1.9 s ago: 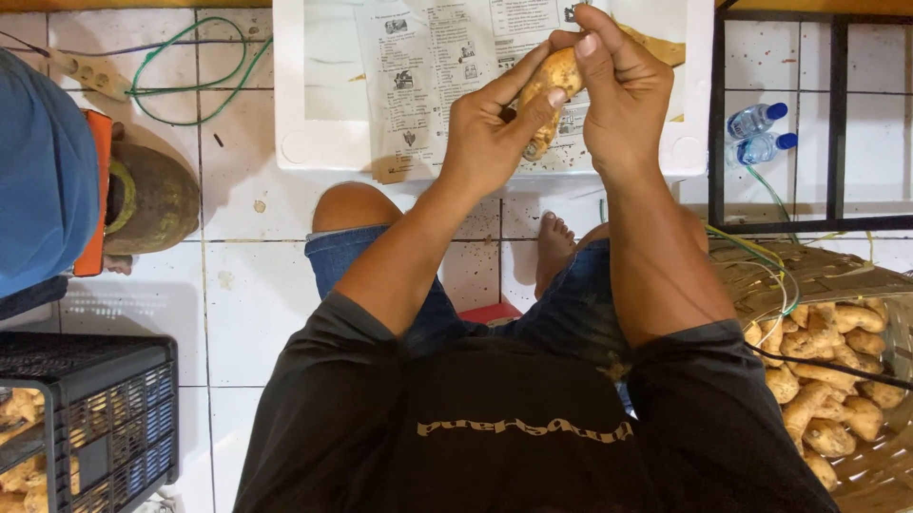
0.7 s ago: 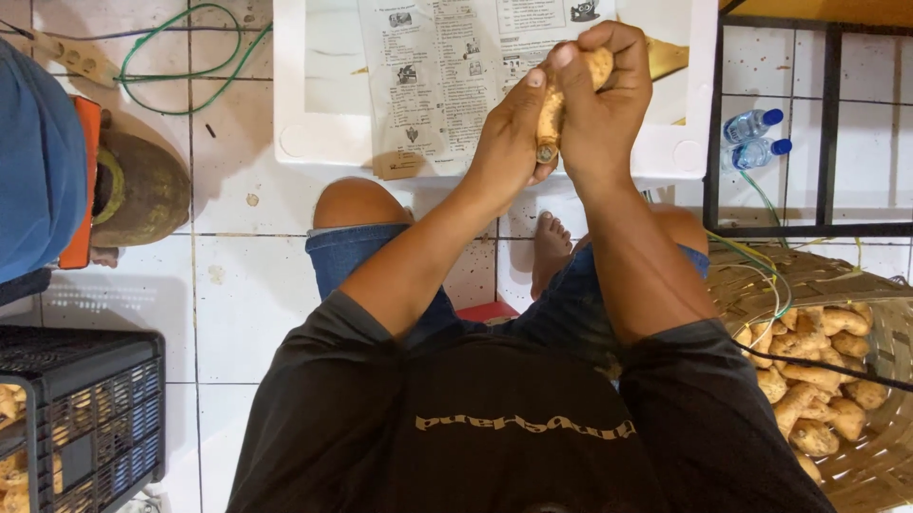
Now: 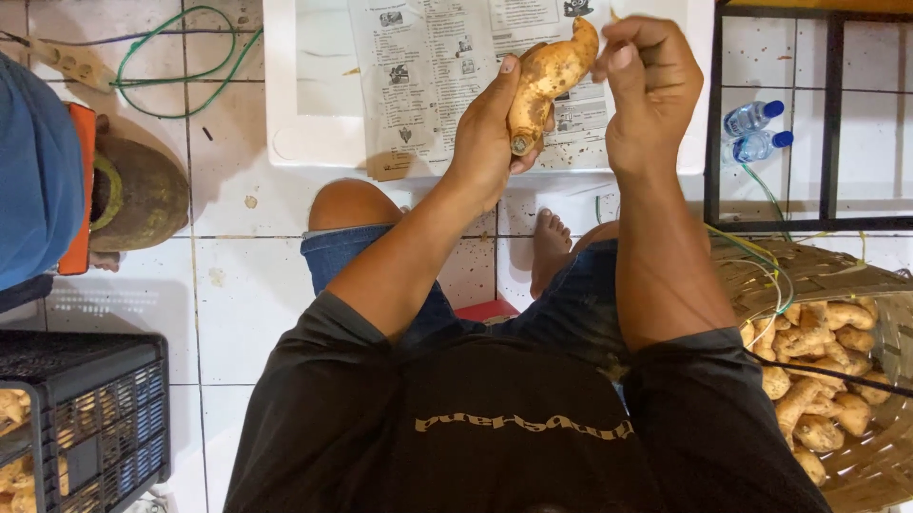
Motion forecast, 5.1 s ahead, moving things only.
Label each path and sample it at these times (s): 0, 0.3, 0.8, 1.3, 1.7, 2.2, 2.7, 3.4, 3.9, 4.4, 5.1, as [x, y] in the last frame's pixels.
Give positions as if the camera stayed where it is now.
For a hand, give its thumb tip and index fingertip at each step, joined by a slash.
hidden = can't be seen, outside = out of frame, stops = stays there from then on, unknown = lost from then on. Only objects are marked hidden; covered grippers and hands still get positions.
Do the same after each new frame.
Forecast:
left hand: [505, 62]/[550, 68] [501, 58]/[543, 40] [500, 56]/[553, 69] [509, 61]/[552, 62] [494, 53]/[545, 85] [495, 55]/[545, 91] [494, 57]/[534, 37] [498, 54]/[541, 33] [501, 53]/[539, 31] [514, 62]/[540, 25] [492, 52]/[549, 19]
right hand: [617, 50]/[611, 34] [578, 67]/[598, 7] [546, 83]/[580, 6] [606, 29]/[577, 22] [555, 111]/outside [541, 122]/[577, 3] [544, 126]/[579, 1] [550, 121]/[580, 1] [552, 121]/outside [535, 112]/[583, 7] [701, 38]/[664, 72]

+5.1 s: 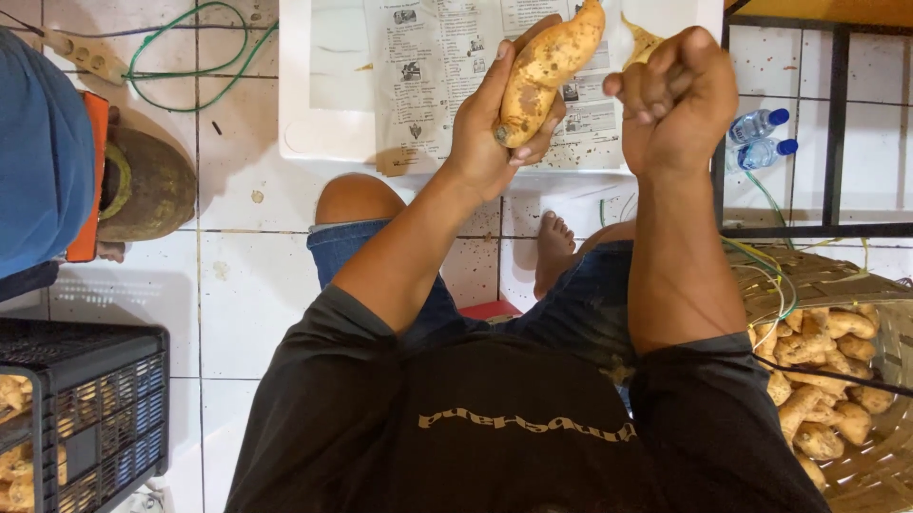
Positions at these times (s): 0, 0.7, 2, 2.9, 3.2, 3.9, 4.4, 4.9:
curved yellow-orange sweet potato: [544, 68] [551, 77] [547, 71] [564, 89] stops
left hand: [499, 48]/[557, 16] [507, 49]/[570, 28] [499, 63]/[536, 20] [528, 67]/[575, 70] [529, 66]/[576, 51] [525, 68]/[574, 86] [526, 65]/[573, 51] [524, 69]/[543, 35]
right hand: [709, 37]/[671, 71] [590, 96]/[610, 15] [646, 67]/[641, 64] [606, 98]/[610, 21] [609, 99]/[607, 34] [610, 90]/[604, 31] [621, 77]/[606, 37] [612, 85]/[604, 40]

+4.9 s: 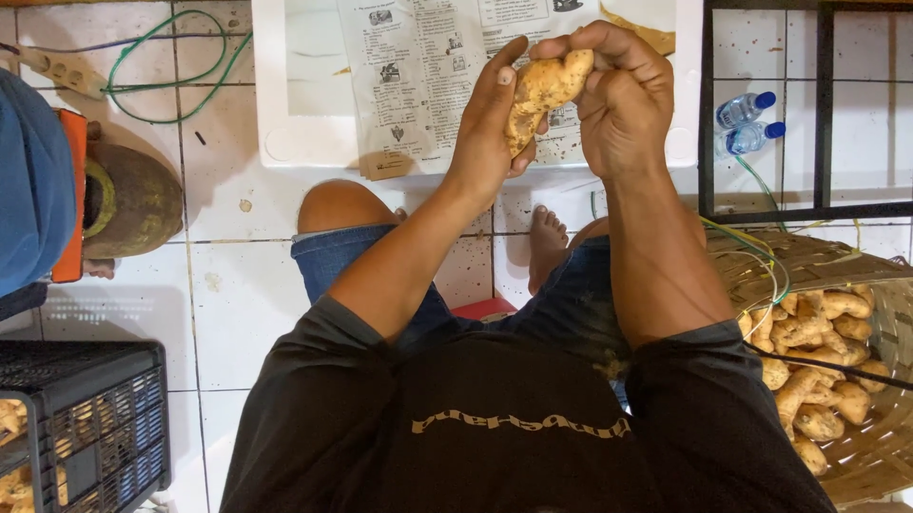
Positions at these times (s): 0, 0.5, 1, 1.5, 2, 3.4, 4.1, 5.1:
curved yellow-orange sweet potato: [542, 90] [544, 87] [544, 88] [541, 86] [531, 76] [551, 89] [562, 87] [538, 71]
left hand: [501, 69]/[520, 35] [500, 71]/[515, 31] [504, 79]/[507, 33] [499, 74]/[509, 33] [485, 64]/[520, 33] [534, 78]/[542, 85] [551, 102]/[548, 88] [524, 83]/[519, 76]
right hand: [590, 81]/[579, 36] [588, 95]/[577, 29] [590, 79]/[579, 37] [584, 93]/[575, 22] [600, 59]/outside [586, 48]/[580, 35] [631, 27]/[584, 22] [564, 91]/[576, 10]

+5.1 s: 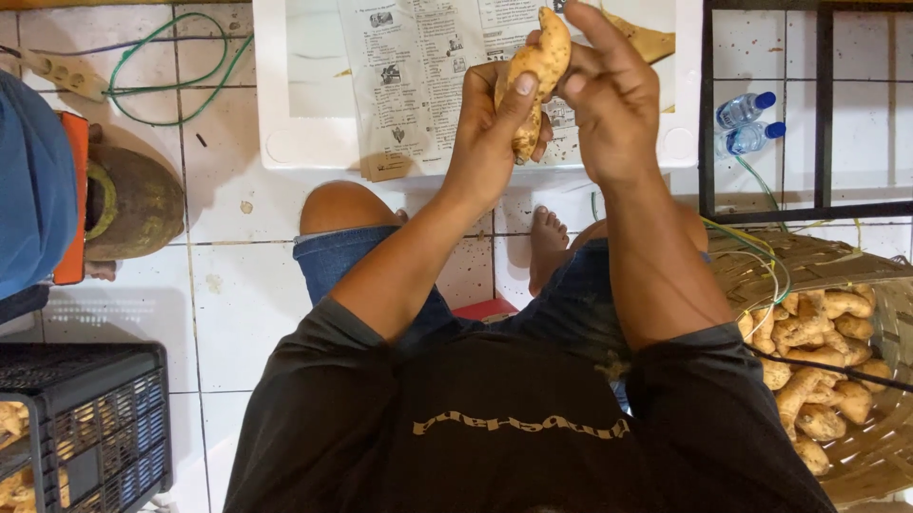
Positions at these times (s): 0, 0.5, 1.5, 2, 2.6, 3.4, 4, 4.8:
curved yellow-orange sweet potato: [536, 71] [541, 78] [539, 82] [539, 96] [557, 64] [598, 76] [581, 73] [506, 72]
left hand: [522, 84]/[518, 77] [532, 92]/[523, 82] [538, 97]/[525, 81] [560, 123]/[515, 80] [543, 106]/[536, 48] [583, 502]/[635, 466] [539, 78]/[526, 23] [532, 103]/[487, 58]
right hand: [563, 91]/[574, 10] [566, 91]/[567, 20] [569, 86]/[572, 19] [591, 41]/[551, 59] [600, 48]/[585, 20] [658, 33]/[623, 17] [633, 39]/[621, 14] [572, 78]/[570, 36]

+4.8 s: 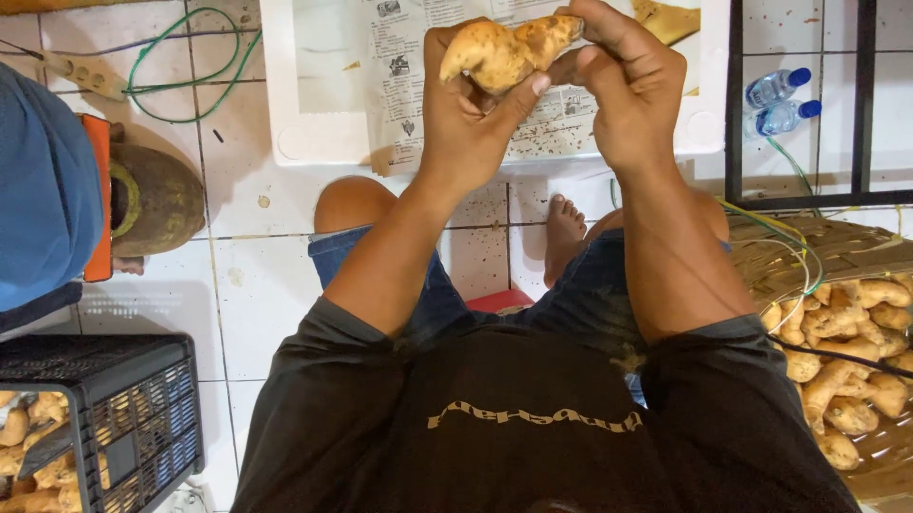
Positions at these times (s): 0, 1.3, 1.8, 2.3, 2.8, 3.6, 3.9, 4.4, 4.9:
curved yellow-orange sweet potato: [509, 53] [531, 84] [548, 98] [549, 98] [541, 82] stops
left hand: [536, 85]/[488, 38] [568, 107]/[505, 67] [577, 123]/[521, 91] [563, 124]/[520, 88] [561, 109]/[521, 71] [560, 109]/[526, 69] [545, 114]/[530, 57] [553, 111]/[525, 59] [551, 117]/[532, 66]
right hand: [582, 57]/[578, 11] [581, 63]/[573, 21] [592, 46]/[581, 31] [591, 67]/[577, 33] [598, 56]/[584, 23] [603, 48]/[603, 25] [591, 65]/[574, 23] [581, 61]/[573, 34] [580, 72]/[573, 42]

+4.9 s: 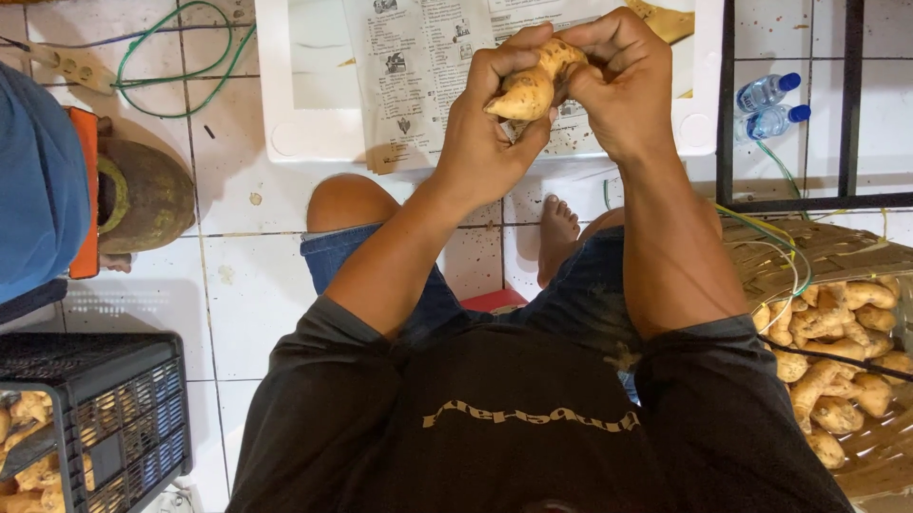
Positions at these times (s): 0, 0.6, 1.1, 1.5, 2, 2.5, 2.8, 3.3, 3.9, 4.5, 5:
left hand: [549, 118]/[531, 68] [543, 119]/[526, 61] [544, 118]/[527, 58] [535, 108]/[526, 44] [531, 116]/[533, 38] [527, 114]/[526, 34] [529, 121]/[537, 43] [544, 104]/[525, 40] [542, 112]/[522, 36] [539, 118]/[530, 34] [544, 115]/[530, 33]
right hand: [577, 74]/[571, 45] [573, 74]/[573, 48] [587, 48]/[580, 44] [619, 41]/[606, 54] [572, 83]/[558, 35] [568, 70]/[561, 39] [567, 78]/[562, 47] [561, 59]/[545, 29] [574, 84]/[555, 36] [563, 89]/[553, 47] [582, 83]/[555, 42]

